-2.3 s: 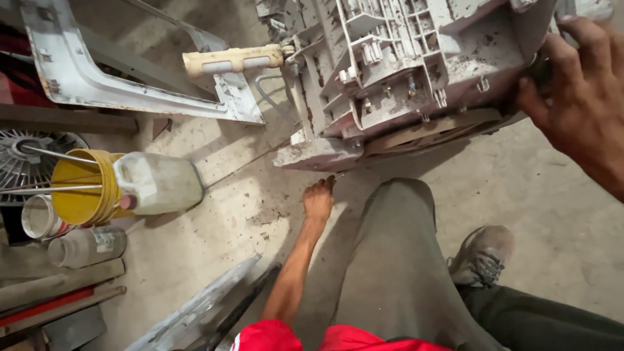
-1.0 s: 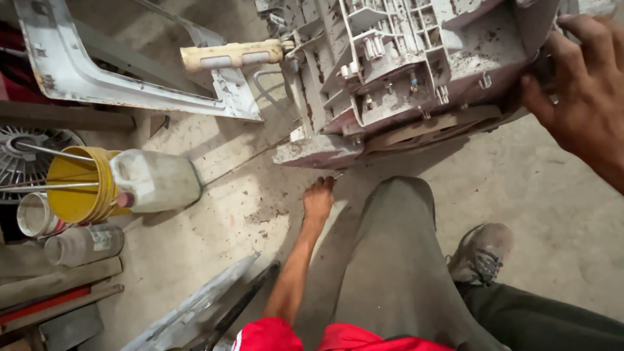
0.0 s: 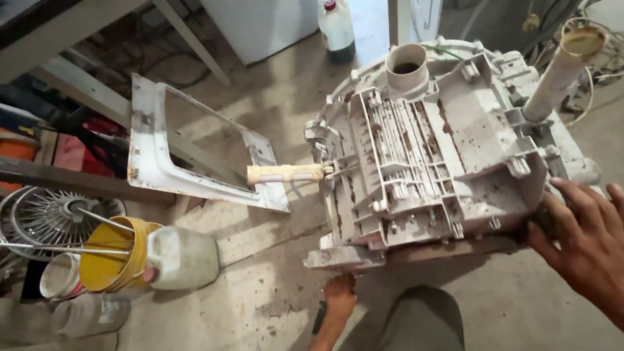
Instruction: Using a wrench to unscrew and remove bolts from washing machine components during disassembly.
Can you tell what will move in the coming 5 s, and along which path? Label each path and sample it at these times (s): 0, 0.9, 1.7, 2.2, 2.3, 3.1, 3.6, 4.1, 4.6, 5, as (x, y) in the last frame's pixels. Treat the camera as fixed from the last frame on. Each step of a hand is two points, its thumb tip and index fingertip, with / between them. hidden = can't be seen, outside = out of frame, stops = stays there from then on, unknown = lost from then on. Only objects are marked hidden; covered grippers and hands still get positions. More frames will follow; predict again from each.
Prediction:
left hand: (350, 284)/(352, 280) (346, 282)/(347, 275) (345, 280)/(348, 283) (346, 276)/(347, 272) (347, 274)/(346, 273) (341, 285)/(344, 274) (341, 279)/(343, 273) (350, 275)/(358, 276) (343, 279)/(346, 271) (338, 279)/(338, 277)
right hand: (534, 222)/(545, 188) (523, 213)/(537, 181) (521, 209)/(535, 181) (520, 209)/(525, 178) (518, 207)/(528, 180) stops

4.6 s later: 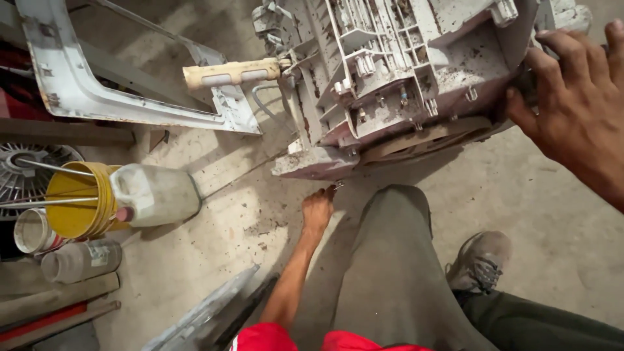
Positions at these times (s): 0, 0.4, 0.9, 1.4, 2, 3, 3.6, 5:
small metal wrench: (331, 189) (329, 187) (331, 188) (331, 186) (333, 187) (331, 185) (331, 187) (344, 199)
left hand: (330, 193)/(331, 186) (325, 195)/(324, 193) (327, 195)/(328, 195) (327, 195)/(329, 195) (333, 196)/(334, 193) (333, 191)/(329, 193) (328, 194)/(328, 194) (344, 206)/(347, 204)

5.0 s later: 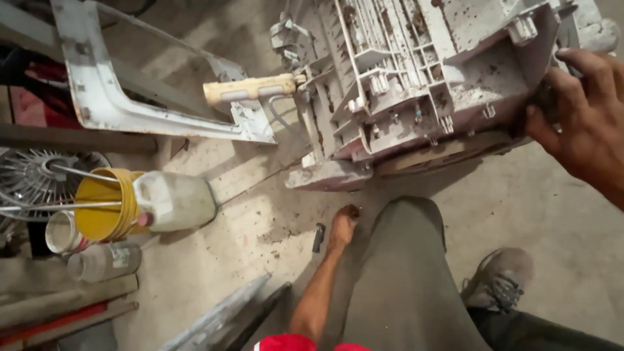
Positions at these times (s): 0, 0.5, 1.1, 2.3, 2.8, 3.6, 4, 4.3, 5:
small metal wrench: (355, 210) (344, 198) (331, 210) (330, 194) (329, 198) (352, 202) (335, 200) (327, 201) (330, 201)
left hand: (355, 217)/(358, 215) (342, 204)/(341, 201) (332, 216)/(339, 206) (326, 195)/(327, 194) (320, 197)/(319, 201) (351, 200)/(351, 197) (329, 199)/(339, 204) (333, 196)/(333, 202) (332, 196)/(336, 198)

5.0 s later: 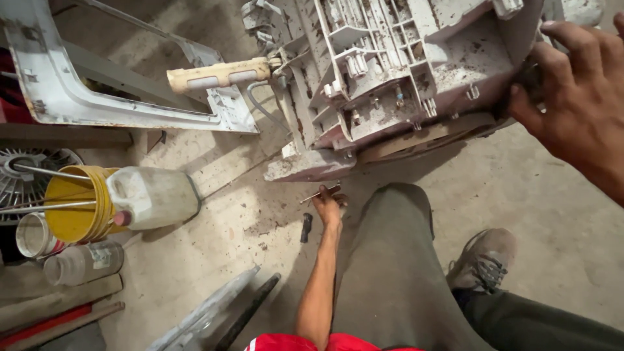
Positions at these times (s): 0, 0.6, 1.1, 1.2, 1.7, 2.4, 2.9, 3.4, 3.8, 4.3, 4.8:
small metal wrench: (320, 193) (321, 195) (329, 199) (332, 201) (319, 188) (324, 186) (324, 188) (322, 200) (323, 187) (324, 186) (334, 192)
left hand: (322, 188)/(326, 189) (312, 190)/(321, 191) (329, 192)/(330, 193) (330, 199)/(333, 197) (315, 187)/(320, 191) (325, 186)/(325, 185) (309, 186)/(322, 185) (311, 197)/(323, 199) (321, 186)/(326, 186) (326, 190)/(325, 186) (331, 197)/(333, 194)

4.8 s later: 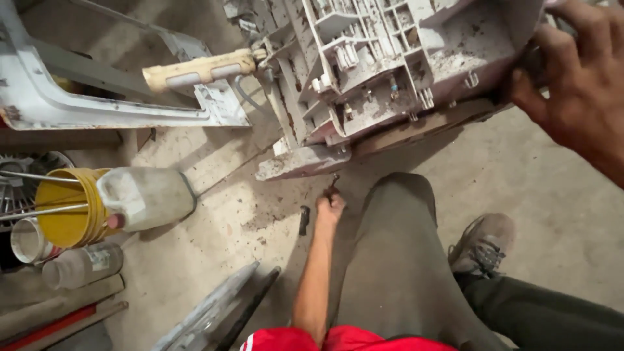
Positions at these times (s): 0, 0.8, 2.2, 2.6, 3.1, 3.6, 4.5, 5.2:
small metal wrench: (331, 186) (319, 186) (320, 180) (321, 181) (336, 183) (318, 185) (331, 196) (328, 186)
left hand: (328, 192)/(330, 189) (323, 183)/(322, 184) (323, 178)/(322, 179) (320, 182)/(323, 181) (334, 188)/(335, 184) (319, 183)/(323, 183) (323, 195)/(335, 195) (324, 182)/(326, 182)
right hand: (518, 65)/(531, 25) (517, 64)/(528, 19) (526, 59)/(538, 13) (522, 65)/(539, 23) (520, 63)/(532, 16) (520, 61)/(532, 18) (510, 58)/(531, 18) (525, 64)/(539, 20)

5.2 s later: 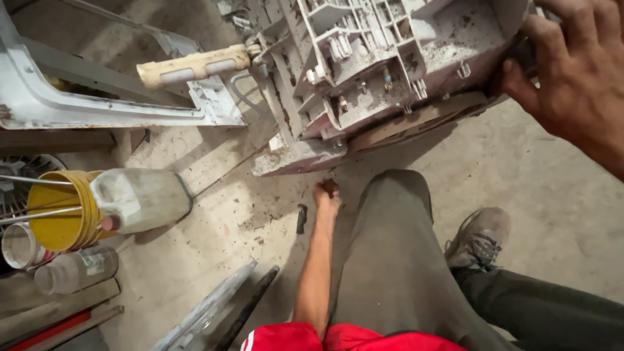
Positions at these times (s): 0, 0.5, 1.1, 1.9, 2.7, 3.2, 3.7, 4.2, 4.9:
small metal wrench: (326, 186) (317, 196) (324, 183) (332, 184) (324, 181) (323, 182) (331, 179) (324, 180) (319, 182)
left hand: (321, 182)/(323, 182) (316, 194)/(322, 195) (333, 193)/(328, 184) (327, 182)/(331, 180) (331, 185)/(330, 187) (331, 185)/(331, 186) (338, 184)/(337, 177) (327, 190)/(329, 187) (320, 182)/(323, 184)

